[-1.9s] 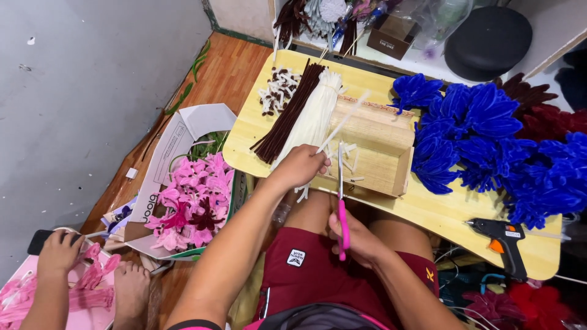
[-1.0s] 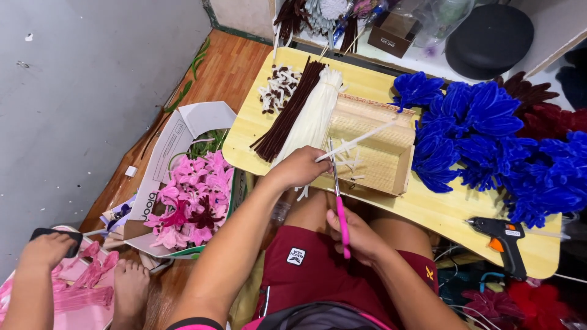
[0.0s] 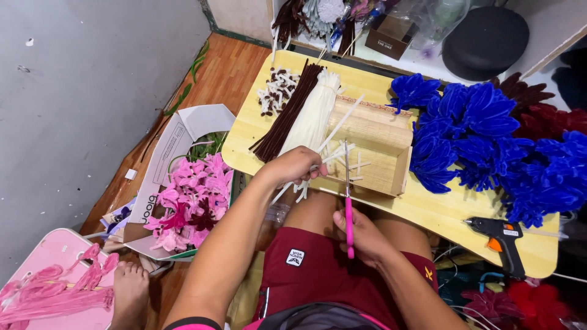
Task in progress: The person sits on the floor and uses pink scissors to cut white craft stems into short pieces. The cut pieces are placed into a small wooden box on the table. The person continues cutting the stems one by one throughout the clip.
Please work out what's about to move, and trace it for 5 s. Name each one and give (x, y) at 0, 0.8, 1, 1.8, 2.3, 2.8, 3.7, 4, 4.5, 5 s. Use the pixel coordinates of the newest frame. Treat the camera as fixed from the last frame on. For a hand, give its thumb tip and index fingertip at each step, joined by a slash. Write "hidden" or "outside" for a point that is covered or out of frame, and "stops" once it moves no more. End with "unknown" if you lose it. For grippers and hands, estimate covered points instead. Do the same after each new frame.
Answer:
pink-handled scissors: (349, 199) (339, 198) (340, 198) (356, 199) (364, 191) (345, 198) (345, 195) (349, 194) (337, 197) (343, 198)
white craft stem: (320, 149) (328, 158) (328, 159) (333, 148) (326, 157) (291, 176) (298, 168) (303, 171) (305, 172) (310, 170)
left hand: (321, 164)/(323, 175) (328, 166)/(329, 178) (329, 167)/(331, 180) (333, 156)/(332, 166) (331, 165)/(330, 165) (333, 166)/(337, 168) (324, 160)/(328, 167) (321, 160)/(327, 171) (325, 167)/(330, 177) (324, 162)/(328, 175)
right hand: (333, 211)/(338, 223) (328, 208)/(326, 221) (327, 209)/(328, 223) (345, 210)/(340, 219) (348, 208)/(351, 218) (333, 210)/(335, 221) (335, 206)/(331, 216) (336, 209)/(336, 217) (324, 209)/(321, 216) (334, 210)/(330, 211)

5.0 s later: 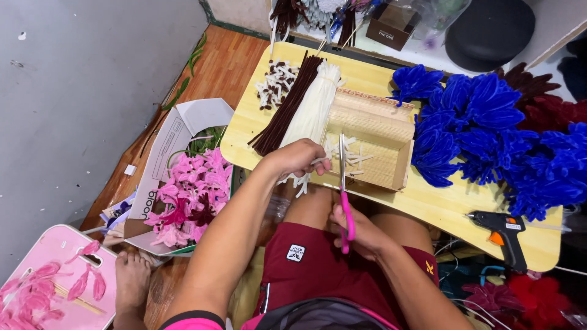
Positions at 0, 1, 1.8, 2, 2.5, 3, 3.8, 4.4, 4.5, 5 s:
pink-handled scissors: (343, 192) (339, 194) (339, 199) (341, 198) (339, 197) (345, 194) (396, 183) (380, 185) (375, 186) (373, 193)
white craft stem: (310, 165) (312, 169) (315, 168) (318, 167) (325, 169) (333, 164) hidden hidden hidden hidden
left hand: (324, 157)/(328, 170) (330, 164)/(327, 177) (325, 163)/(331, 177) (325, 164)/(331, 178) (329, 167)/(327, 179) (335, 161)/(332, 174) (355, 162)/(356, 160) (302, 139)/(298, 140) (306, 144)/(297, 141) (306, 145)/(302, 141)
right hand: (334, 205)/(331, 205) (326, 210)/(331, 221) (326, 217)/(330, 224) (326, 217)/(337, 227) (325, 211)/(329, 220) (332, 209)/(337, 220) (384, 185)/(373, 191) (367, 192)/(359, 196) (359, 197)/(355, 201) (357, 205)/(356, 210)

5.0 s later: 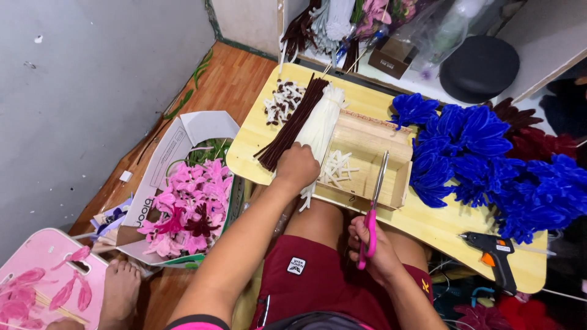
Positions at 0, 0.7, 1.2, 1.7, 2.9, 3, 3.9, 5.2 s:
pink-handled scissors: (372, 210) (352, 219) (356, 220) (357, 219) (350, 219) (350, 220) (355, 207) (348, 204)
small bunch of white craft stems: hidden (309, 162) (307, 146) (320, 174) (324, 180) (327, 163) (333, 163) (320, 156)
single white craft stem: hidden (306, 156) (296, 124) (279, 155) stops
left hand: (309, 161)/(305, 157) (288, 191)/(286, 191) (304, 164)/(296, 165) (313, 184)/(313, 182) (345, 181)/(336, 167) (340, 178)/(339, 175) (333, 177)/(340, 175) (331, 162)/(334, 159)
right hand: (357, 221)/(355, 225) (342, 236)/(338, 234) (344, 235)/(341, 236) (346, 237)/(342, 231) (337, 237)/(345, 245) (336, 238)/(345, 245) (347, 212)/(345, 229) (342, 208)/(335, 225)

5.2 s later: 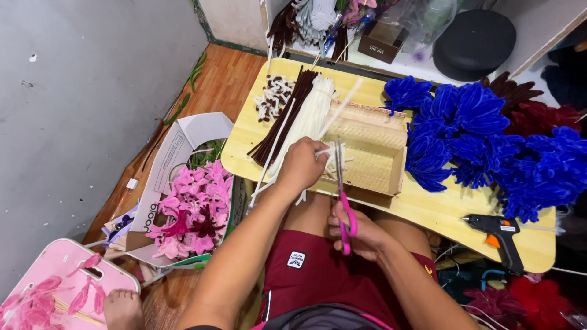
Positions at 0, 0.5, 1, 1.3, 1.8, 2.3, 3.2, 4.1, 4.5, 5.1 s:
small bunch of white craft stems: (312, 148) (312, 151) (309, 152) (322, 149) (318, 147) (316, 151) (313, 158) (314, 166) (306, 173) (328, 149)
left hand: (323, 153)/(326, 150) (319, 160)/(321, 155) (320, 157)/(324, 155) (329, 163)/(332, 162) (323, 159)/(326, 157) (326, 158)/(328, 159) (321, 166)/(325, 166) (322, 160)/(326, 167) (318, 166)/(321, 169) (329, 168)/(331, 169)
right hand: (336, 198)/(331, 216) (330, 217)/(331, 227) (339, 202)/(337, 218) (335, 193)/(331, 213) (330, 189)/(333, 208) (334, 205)/(333, 220) (329, 200)/(325, 216) (327, 215)/(325, 228) (335, 207)/(335, 221) (331, 198)/(331, 220)

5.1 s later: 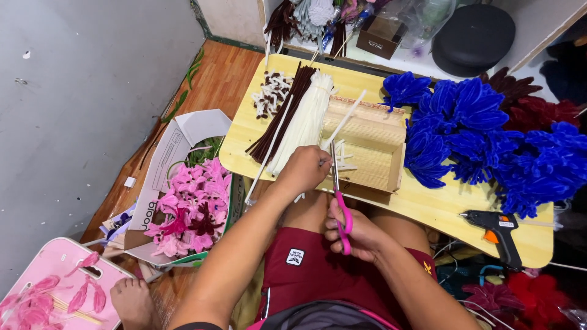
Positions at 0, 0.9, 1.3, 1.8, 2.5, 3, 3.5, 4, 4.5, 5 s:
pink-handled scissors: (338, 194) (359, 188) (370, 182) (336, 197) (338, 196) (335, 191) (337, 193) (343, 194) (336, 191) (344, 193)
small bunch of white craft stems: (327, 146) (329, 140) (346, 151) (315, 161) (297, 162) (290, 166) (290, 165) (285, 165) (297, 164) (294, 166)
left hand: (328, 165)/(330, 165) (323, 156)/(338, 149) (299, 167)/(313, 172) (326, 157)/(330, 152) (328, 161)/(329, 158) (327, 166)/(325, 167) (320, 160)/(321, 165) (322, 159)/(324, 159) (326, 163)/(325, 165) (322, 161)/(321, 166)
right hand: (330, 195)/(330, 216) (355, 193)/(346, 206) (360, 190)/(357, 204) (324, 209)/(323, 220) (327, 207)/(323, 217) (326, 199)/(323, 212) (327, 201)/(323, 214) (330, 208)/(327, 216) (325, 200)/(321, 210) (333, 199)/(328, 213)

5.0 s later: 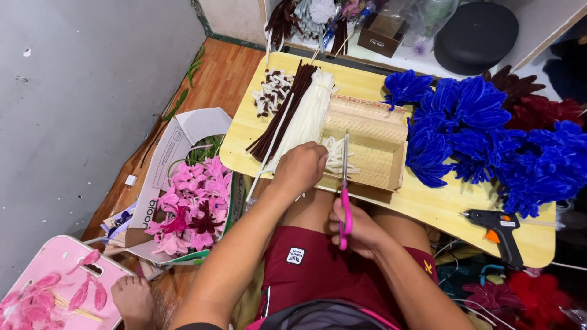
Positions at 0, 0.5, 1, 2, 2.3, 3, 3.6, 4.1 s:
small bunch of white craft stems: (295, 163) (303, 160) (316, 161) (312, 166) (315, 168) (327, 166) hidden hidden
left hand: (323, 158)/(322, 163) (318, 157)/(318, 162) (328, 160)/(328, 164) (319, 163)/(324, 176) (319, 165)/(322, 179) (328, 164)/(327, 179) (333, 146)/(333, 145) (285, 125)/(287, 127)
right hand: (334, 197)/(329, 211) (338, 199)/(337, 211) (327, 197)/(321, 204) (329, 210)/(328, 216) (331, 212)/(333, 218) (326, 203)/(323, 214) (345, 196)/(340, 212) (342, 200)/(342, 216)

